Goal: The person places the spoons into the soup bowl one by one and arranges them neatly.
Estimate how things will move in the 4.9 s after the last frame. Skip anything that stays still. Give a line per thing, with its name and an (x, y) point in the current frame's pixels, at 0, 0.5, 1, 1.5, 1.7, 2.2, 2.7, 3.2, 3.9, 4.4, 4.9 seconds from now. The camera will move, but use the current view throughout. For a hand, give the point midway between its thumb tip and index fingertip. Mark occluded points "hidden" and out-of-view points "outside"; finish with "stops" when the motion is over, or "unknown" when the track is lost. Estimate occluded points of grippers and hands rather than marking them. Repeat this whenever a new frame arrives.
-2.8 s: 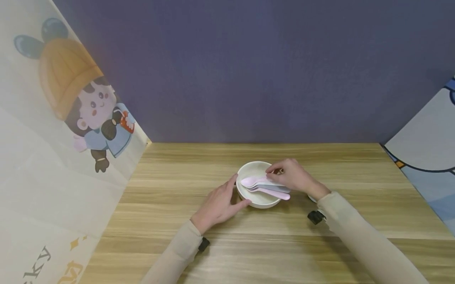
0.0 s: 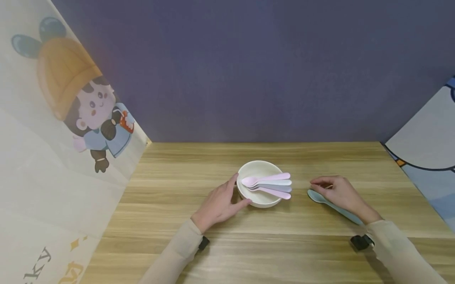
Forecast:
light blue plastic spoon: (330, 204) (330, 204) (330, 204) (330, 204) (330, 204) (331, 203) (330, 203) (330, 202) (329, 193) (326, 187) (322, 180)
right hand: (315, 186) (319, 190) (322, 192) (325, 200) (327, 202) (329, 204) (329, 203) (328, 202) (327, 194) (324, 187) (319, 179)

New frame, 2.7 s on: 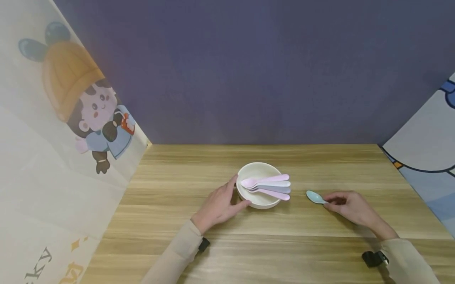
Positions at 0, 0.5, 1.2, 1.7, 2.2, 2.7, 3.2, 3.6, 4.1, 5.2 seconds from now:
light blue plastic spoon: (328, 204) (329, 203) (328, 195) (324, 189) (321, 182) (316, 179) (313, 178) (312, 177) (309, 176) (297, 173)
right hand: (327, 205) (327, 204) (326, 196) (322, 188) (318, 181) (314, 179) (311, 179) (309, 178) (307, 176) (294, 173)

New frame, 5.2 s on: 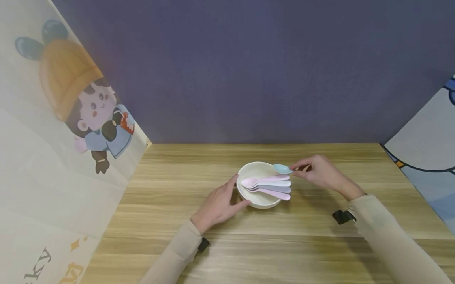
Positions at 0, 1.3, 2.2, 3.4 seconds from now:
light blue plastic spoon: (298, 173) (281, 172) (274, 175) (265, 178)
right hand: (295, 173) (277, 173) (271, 174) (261, 180)

